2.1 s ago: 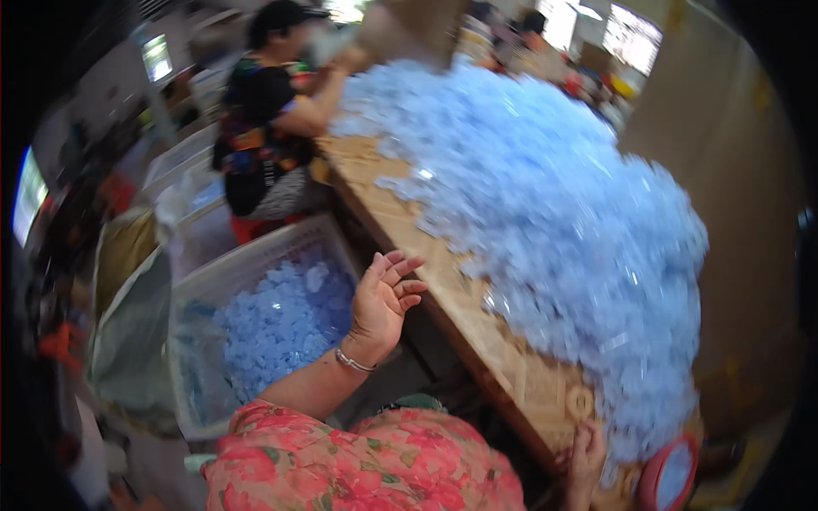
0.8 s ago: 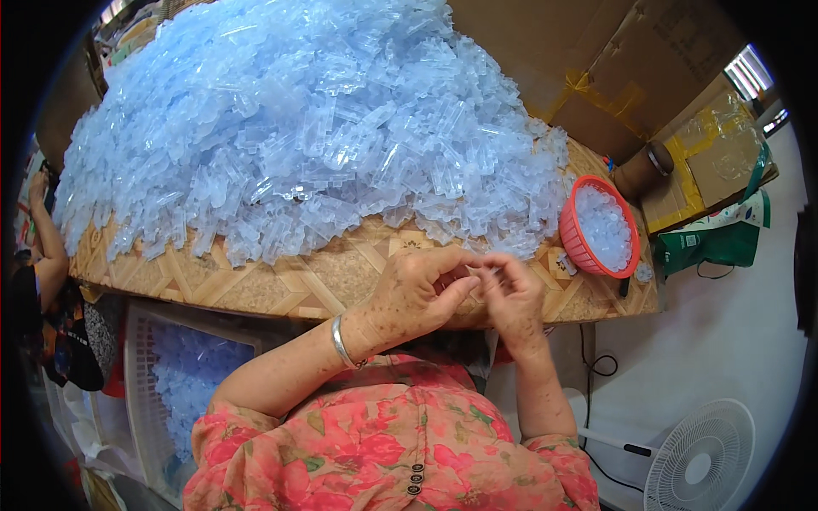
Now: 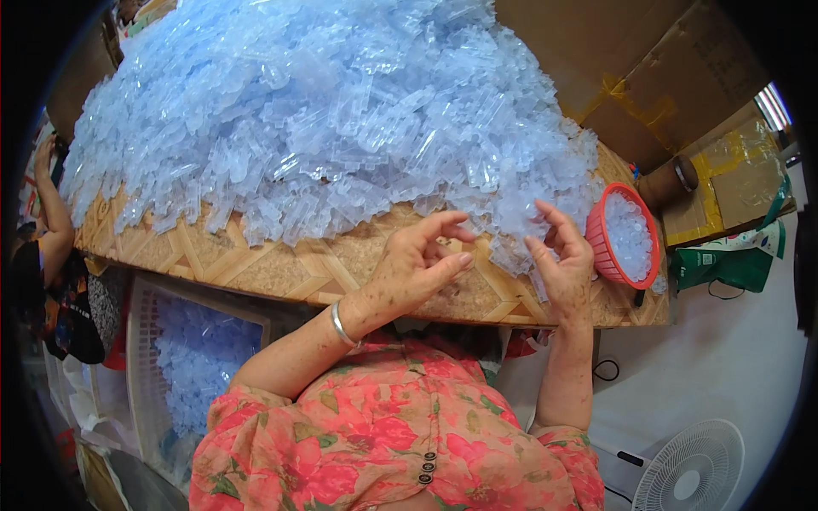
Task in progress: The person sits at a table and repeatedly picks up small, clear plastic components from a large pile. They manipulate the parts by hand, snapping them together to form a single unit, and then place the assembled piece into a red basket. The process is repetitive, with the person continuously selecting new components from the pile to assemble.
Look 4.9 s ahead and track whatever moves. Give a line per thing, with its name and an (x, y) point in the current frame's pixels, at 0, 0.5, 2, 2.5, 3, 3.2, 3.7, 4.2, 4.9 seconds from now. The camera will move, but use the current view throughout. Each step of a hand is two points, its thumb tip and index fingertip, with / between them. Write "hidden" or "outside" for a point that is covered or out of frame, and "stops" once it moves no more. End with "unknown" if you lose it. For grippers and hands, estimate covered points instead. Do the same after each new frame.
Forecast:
clear plastic shell part: (509, 253) (487, 247) (471, 225) (471, 227) (471, 227) (472, 227) (474, 232) (470, 230) (479, 246)
clear plastic shell part: hidden hidden (509, 256) (506, 255) (513, 259) (514, 257) (516, 263) (498, 272) (500, 272)
left hand: (462, 255)/(467, 220) (469, 252)/(477, 229) (476, 236)/(476, 211) (479, 240)/(478, 206) (480, 242)/(478, 206) (482, 244)/(479, 208) (484, 247)/(483, 212) (481, 246)/(479, 211) (485, 264)/(491, 230)
right hand: (526, 241)/(538, 204) (496, 265)/(505, 229) (520, 284)/(527, 261) (514, 283)/(523, 269) (512, 287)/(521, 273) (515, 285)/(521, 270) (529, 285)/(530, 276) (520, 288)/(518, 280) (601, 160)/(610, 155)

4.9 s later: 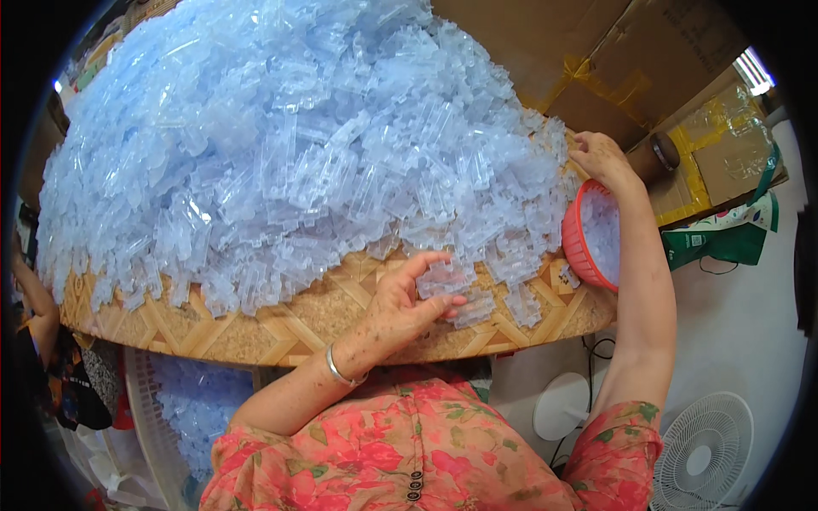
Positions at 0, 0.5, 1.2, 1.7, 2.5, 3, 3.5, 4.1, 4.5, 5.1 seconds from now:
clear plastic shell part: (445, 277) (450, 286) (444, 274) (442, 275) (441, 272) (431, 269) (443, 274) (446, 289) (439, 271) (430, 260)
clear plastic shell part: hidden (557, 141) (527, 259) (513, 265) (478, 288) (478, 290) hidden hidden hidden hidden
clear plastic shell part: hidden hidden hidden hidden hidden hidden (542, 127) (562, 142) (512, 222) (475, 277)
left hand: (452, 299)/(455, 259) (459, 305)/(460, 262) (456, 296)/(455, 255) (457, 295)/(454, 253) (448, 297)/(449, 249) (446, 289)/(438, 245) (448, 299)/(444, 254) (456, 314)/(456, 265) (452, 292)/(445, 247) (447, 284)/(436, 233)
right hand: (570, 151)/(579, 142) (553, 144)/(565, 149) (554, 274)/(499, 235) (525, 280)/(499, 243) (477, 301)/(486, 260) (494, 296)/(502, 264) (559, 184)/(551, 168) (569, 147)/(565, 137) (525, 223)/(499, 190) (492, 291)/(499, 240)

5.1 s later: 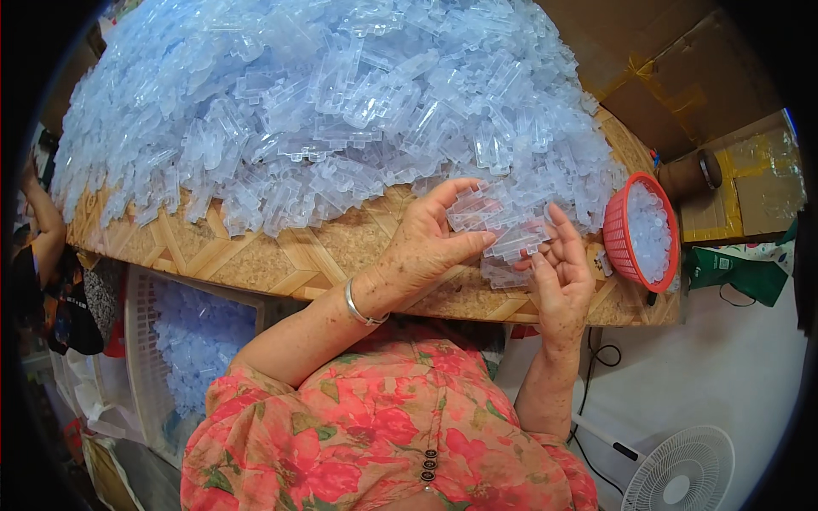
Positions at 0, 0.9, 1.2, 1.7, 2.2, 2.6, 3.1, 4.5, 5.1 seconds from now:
clear plastic shell part: (478, 211) (481, 209) (489, 219) (486, 222) (487, 223) (505, 214) (501, 215) (509, 228) (510, 234)
clear plastic shell part: (520, 239) (526, 225) (526, 225) (524, 242) (510, 237) (518, 208) (513, 215) (514, 231) (515, 236)
left hand: (492, 238)/(488, 186) (492, 237)/(490, 186) (500, 251)/(501, 194) (498, 255)/(497, 192) (497, 249)/(498, 194) (494, 231)/(502, 186) (487, 227)/(500, 193) (491, 223)/(512, 195) (495, 232)/(514, 202)
right hand: (534, 256)/(549, 207) (496, 251)/(533, 201) (536, 240)/(532, 209) (554, 233)/(544, 219) (528, 247)/(531, 222) (503, 241)/(526, 229) (496, 246)/(514, 215) (493, 260)/(537, 197) (488, 264)/(532, 197)

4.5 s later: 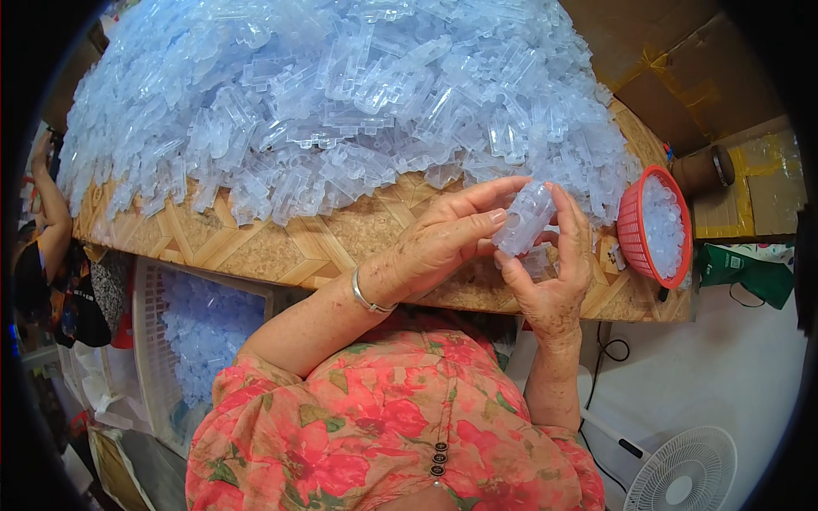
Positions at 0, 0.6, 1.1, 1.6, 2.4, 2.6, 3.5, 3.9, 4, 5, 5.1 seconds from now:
clear plastic shell part: (524, 218) (525, 224) (524, 224) (523, 227) (524, 226) (523, 257) (459, 249) (467, 247) stops
clear plastic shell part: (529, 221) (530, 227) (528, 227) (527, 229) (527, 230) (524, 260) (459, 249) (467, 247) stops
left hand: (506, 213)/(527, 184) (510, 222)/(529, 192) (510, 223)/(527, 193) (511, 228)/(532, 195) (517, 261)/(532, 195) (500, 279)/(527, 228) (444, 262)/(450, 233) (451, 261)/(459, 231) (449, 261)/(457, 230) (454, 265)/(459, 226) (455, 265)/(461, 226)
right hand: (507, 251)/(552, 187) (502, 255)/(548, 188) (502, 253)/(549, 189) (498, 253)/(548, 190) (504, 253)/(555, 199) (515, 278)/(543, 227) (521, 252)/(539, 220) (642, 216)/(649, 208) (642, 215)/(649, 209) (477, 245)/(493, 241) (476, 244)/(489, 236)

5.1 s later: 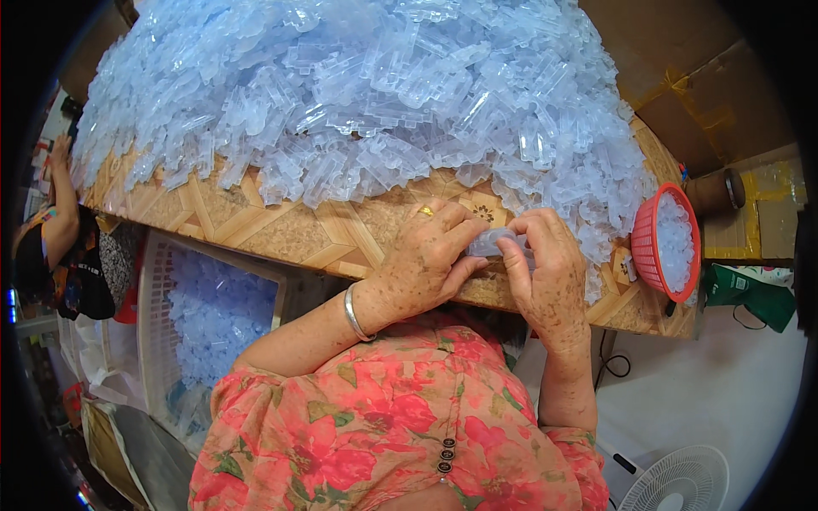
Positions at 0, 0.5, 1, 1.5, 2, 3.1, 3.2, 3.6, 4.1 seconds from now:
clear plastic shell part: (493, 243) (489, 244) (487, 245) (479, 249) (479, 254) (475, 259) (476, 254) (309, 245) hidden
clear plastic shell part: (493, 243) (489, 244) (487, 245) (479, 249) (479, 254) (475, 259) (476, 254) (309, 245) hidden
left hand: (477, 262)/(486, 224) (477, 259)/(488, 223) (475, 259)/(487, 227) (461, 265)/(469, 237) (477, 265)/(482, 235) (474, 263)/(478, 249) (479, 260)/(482, 246) (296, 258)/(301, 225) (305, 264)/(301, 224)
right hand: (500, 243)/(513, 236) (494, 250)/(502, 223) (488, 251)/(495, 225) (481, 258)/(485, 231) (490, 253)/(487, 229) (475, 255)/(474, 239) (480, 250)/(478, 236) (512, 252)/(518, 236) (611, 220)/(622, 200)

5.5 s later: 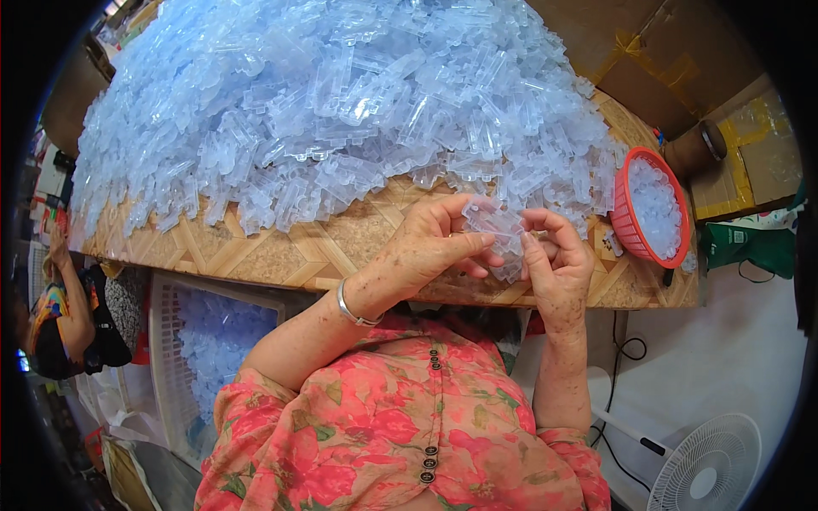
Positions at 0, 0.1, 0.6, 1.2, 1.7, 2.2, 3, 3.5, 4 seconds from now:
clear plastic shell part: (492, 222) (493, 221) (484, 194) (486, 204) (488, 205) (488, 203) (484, 192) (468, 184) (470, 190)
clear plastic shell part: hidden hidden hidden hidden (572, 149) (572, 158) (533, 196) (490, 216) hidden
left hand: (491, 233)/(499, 209) (493, 231)/(502, 211) (484, 191)/(498, 189) (482, 207)/(497, 199) (485, 212)/(497, 201) (485, 209)/(497, 195) (482, 203)/(492, 180) (472, 190)/(491, 172) (464, 187)/(487, 178)
right hand: (522, 236)/(525, 215) (525, 234)/(525, 216) (558, 204)/(573, 179) (546, 180)/(567, 152) (580, 148)/(583, 148) (590, 164)/(576, 163) (550, 207)/(548, 193) (512, 226)/(514, 209) (576, 143)/(585, 126)

